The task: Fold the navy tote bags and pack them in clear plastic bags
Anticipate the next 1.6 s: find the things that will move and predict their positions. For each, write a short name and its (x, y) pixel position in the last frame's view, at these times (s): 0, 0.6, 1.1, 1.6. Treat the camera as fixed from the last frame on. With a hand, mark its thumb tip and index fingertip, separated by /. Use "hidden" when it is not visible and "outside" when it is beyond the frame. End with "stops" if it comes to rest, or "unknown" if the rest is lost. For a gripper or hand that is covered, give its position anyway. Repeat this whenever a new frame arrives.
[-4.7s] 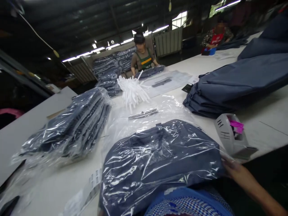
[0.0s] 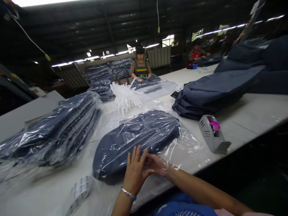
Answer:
navy tote bag: (136, 143) (135, 133) (132, 127) (140, 142)
clear plastic bag: (142, 147) (135, 139) (130, 136) (144, 153)
left hand: (151, 169)/(148, 150) (128, 141)/(133, 128) (124, 132)/(128, 120) (137, 165)/(143, 151)
right hand: (146, 153)/(143, 156) (148, 150)/(143, 146) (156, 145)/(152, 145) (179, 176)/(171, 173)

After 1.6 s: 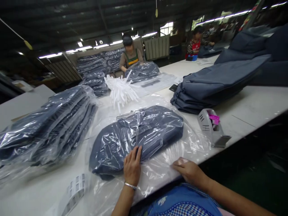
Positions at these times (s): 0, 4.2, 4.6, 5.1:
navy tote bag: (137, 138) (148, 140) stops
white foam strip: hidden (217, 124) (210, 150) (226, 158)
right hand: (177, 171)/(170, 168) (227, 152)/(216, 142) (220, 165)/(214, 153) (232, 171)/(224, 160)

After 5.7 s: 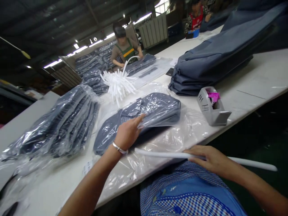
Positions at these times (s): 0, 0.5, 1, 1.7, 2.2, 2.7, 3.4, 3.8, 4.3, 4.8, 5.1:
navy tote bag: (137, 120) (137, 120) (137, 120) (137, 120) (137, 120) (128, 125) (133, 121) (130, 119) (131, 121) (134, 122) (136, 124)
white foam strip: (207, 158) (152, 145) (145, 139) hidden hidden hidden hidden hidden hidden hidden hidden
left hand: (142, 127)/(145, 115) (143, 120)/(144, 115) (144, 116)/(145, 112) (145, 129)/(152, 123) (153, 143)/(158, 138) (155, 144)/(159, 140) (123, 158)/(119, 147) (115, 146)/(113, 138) (125, 150)/(120, 137) (125, 151)/(120, 138) (125, 153)/(120, 139)
right hand: (190, 159)/(183, 154) (140, 153)/(138, 149) (132, 150)/(132, 149) (145, 134)/(143, 134) unknown

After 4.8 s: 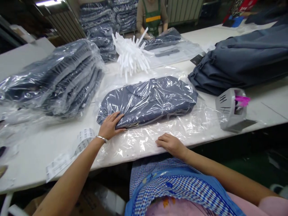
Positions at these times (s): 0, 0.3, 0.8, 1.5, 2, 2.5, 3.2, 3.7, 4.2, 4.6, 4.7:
navy tote bag: (148, 102) (149, 104) (141, 107) (145, 107) (149, 105) (146, 104) stops
clear plastic bag: (151, 115) (151, 118) (143, 120) (146, 122) (150, 120) (148, 117) (148, 117) (147, 116) (146, 114) (145, 109) (146, 109)
left hand: (126, 129)/(124, 115) (126, 131)/(123, 116) (124, 132)/(123, 119) (123, 133)/(122, 119) (119, 133)/(121, 124) (121, 131)/(123, 122) (121, 131)/(123, 122) (120, 131)/(124, 122) stops
right hand: (158, 146)/(156, 144) (163, 149)/(159, 150) (191, 145)/(187, 136) (200, 160)/(196, 156) (181, 121)/(176, 113) (181, 130)/(175, 123) (173, 144)/(170, 142) (175, 140)/(169, 139) (170, 125)/(168, 126) (166, 113)/(167, 113) (165, 111)/(166, 111)

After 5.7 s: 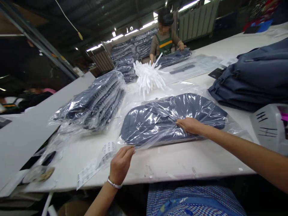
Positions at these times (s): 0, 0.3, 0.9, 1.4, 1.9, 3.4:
navy tote bag: (171, 120) (173, 120) (173, 119) (172, 119) (158, 121) (154, 122)
clear plastic bag: (172, 124) (174, 122) (173, 121) (173, 121) (158, 122) (154, 124)
left hand: (133, 153)/(137, 150) (129, 135)/(130, 135) (131, 130)/(127, 134) (131, 130)/(131, 127) (149, 140)/(148, 131) (142, 142)/(149, 138)
right hand: (176, 124)/(180, 128) (176, 123)/(180, 128) (176, 124)/(180, 128) (176, 124)/(181, 128) (178, 124)/(182, 125) (229, 113)/(229, 117)

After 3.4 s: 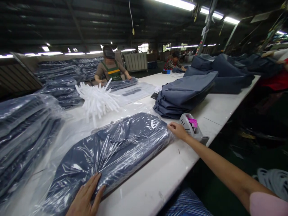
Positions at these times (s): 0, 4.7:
navy tote bag: (110, 156) (119, 146)
clear plastic bag: (110, 158) (120, 148)
right hand: (168, 125)/(169, 128) (215, 144)/(212, 146)

